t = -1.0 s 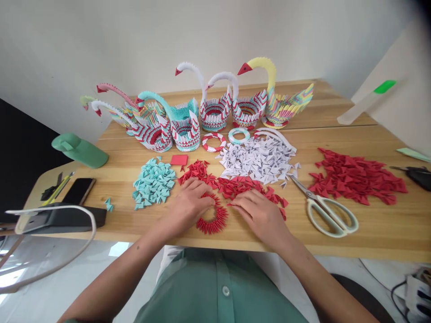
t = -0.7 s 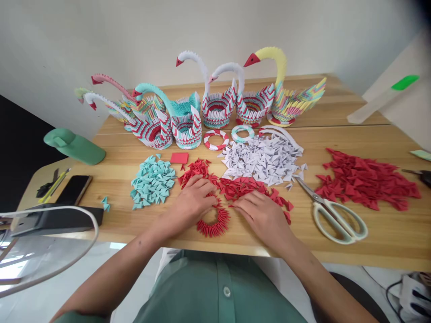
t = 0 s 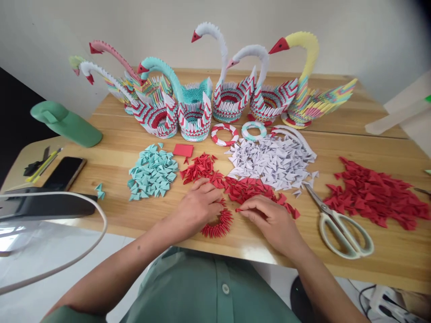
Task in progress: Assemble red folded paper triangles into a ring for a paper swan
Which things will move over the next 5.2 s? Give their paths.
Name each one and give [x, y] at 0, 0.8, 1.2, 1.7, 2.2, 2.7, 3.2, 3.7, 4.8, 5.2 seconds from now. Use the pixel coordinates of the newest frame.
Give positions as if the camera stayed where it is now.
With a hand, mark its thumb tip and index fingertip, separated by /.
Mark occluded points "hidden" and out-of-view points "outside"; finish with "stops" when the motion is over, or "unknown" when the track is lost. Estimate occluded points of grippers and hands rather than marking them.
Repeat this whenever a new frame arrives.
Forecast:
red folded paper triangle: [238, 210] [234, 208] [233, 207] [234, 207] [232, 208] [232, 212] [230, 212] [230, 212] [227, 210] [226, 210]
left hand: [224, 206]/[218, 212] [226, 209]/[222, 213] [227, 209]/[221, 213] [226, 209]/[222, 214] [226, 209]/[221, 214] [227, 210]/[221, 215] [216, 202]/[215, 208] [220, 201]/[217, 207] stops
right hand: [243, 208]/[241, 212] [240, 207]/[236, 210] [241, 207]/[237, 211] [242, 206]/[238, 211] [241, 206]/[236, 211] [238, 209]/[234, 214] [236, 211]/[233, 215] [236, 212]/[234, 217] [233, 209]/[230, 214] [231, 211]/[232, 215]

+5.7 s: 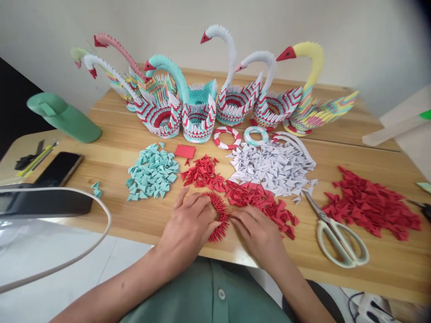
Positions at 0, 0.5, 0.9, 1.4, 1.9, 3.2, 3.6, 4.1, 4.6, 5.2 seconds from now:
left hand: [217, 215]/[215, 218] [222, 220]/[216, 218] [219, 221]/[213, 213] [221, 222]/[218, 216] [215, 223]/[216, 215] [211, 234]/[210, 199] [208, 231]/[211, 222] [218, 234]/[215, 219] [218, 230]/[218, 223] [211, 230]/[210, 219]
right hand: [236, 218]/[230, 216] [234, 218]/[230, 218] [233, 218]/[229, 218] [230, 218]/[228, 219] [241, 225]/[234, 215] [216, 231]/[225, 205] [237, 241]/[241, 219] [228, 239]/[229, 214] [224, 236]/[221, 211] [239, 232]/[237, 213]

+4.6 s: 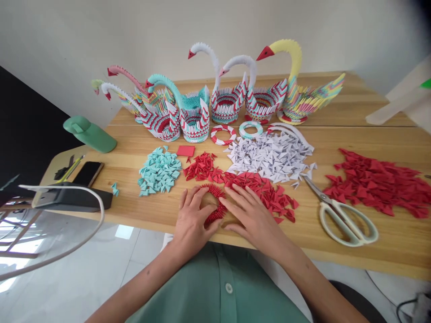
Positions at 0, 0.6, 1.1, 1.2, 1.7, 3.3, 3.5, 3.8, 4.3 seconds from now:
left hand: [218, 215]/[218, 209] [211, 214]/[210, 206] [206, 219]/[205, 207] [211, 218]/[210, 208] [213, 214]/[213, 214] unknown
right hand: [225, 221]/[219, 199] [235, 214]/[230, 195] [219, 215]/[216, 207] [216, 214]/[216, 209] [215, 211]/[219, 213] [207, 197]/[199, 188] [220, 204]/[208, 193] [221, 213]/[209, 202] [245, 222]/[239, 210]

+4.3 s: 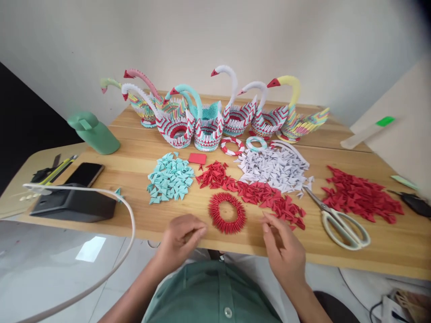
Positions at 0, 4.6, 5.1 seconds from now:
right hand: [269, 230]/[264, 218] [295, 299]/[283, 306] [291, 224]/[301, 201]

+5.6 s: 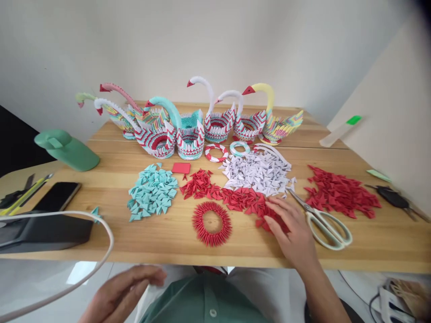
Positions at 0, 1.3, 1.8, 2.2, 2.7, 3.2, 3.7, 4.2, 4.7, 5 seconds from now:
red folded paper triangle: hidden hidden hidden [273, 233] [262, 244] [242, 258] [240, 264] [246, 241] [241, 234] [242, 235]
right hand: [265, 216]/[262, 202] [278, 190]/[264, 186] [298, 235]/[287, 223] [277, 236]/[276, 231] [266, 246]/[264, 244] [250, 259]/[244, 252] [246, 264]/[241, 268] [250, 242]/[248, 247] [246, 236]/[240, 233] [247, 236]/[240, 234]

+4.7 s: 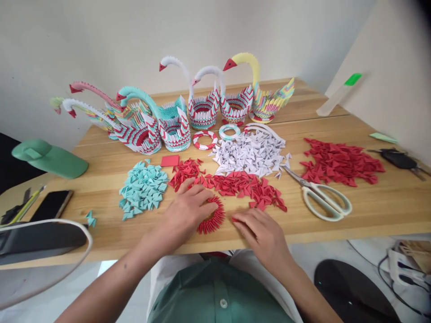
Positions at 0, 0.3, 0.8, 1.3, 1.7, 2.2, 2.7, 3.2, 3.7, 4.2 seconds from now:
red folded paper triangle: [233, 219] [234, 219] [231, 216] [229, 216] [229, 216] [228, 216] [228, 218] [227, 217] [225, 214] [222, 212]
right hand: [238, 220]/[232, 218] [239, 219]/[232, 219] [236, 216]/[234, 218] [234, 216]/[232, 218] [233, 215]/[232, 218] [232, 216]/[230, 218] [231, 217]/[230, 220] [232, 218]/[230, 221] [228, 216]/[228, 219] [227, 214]/[226, 217]

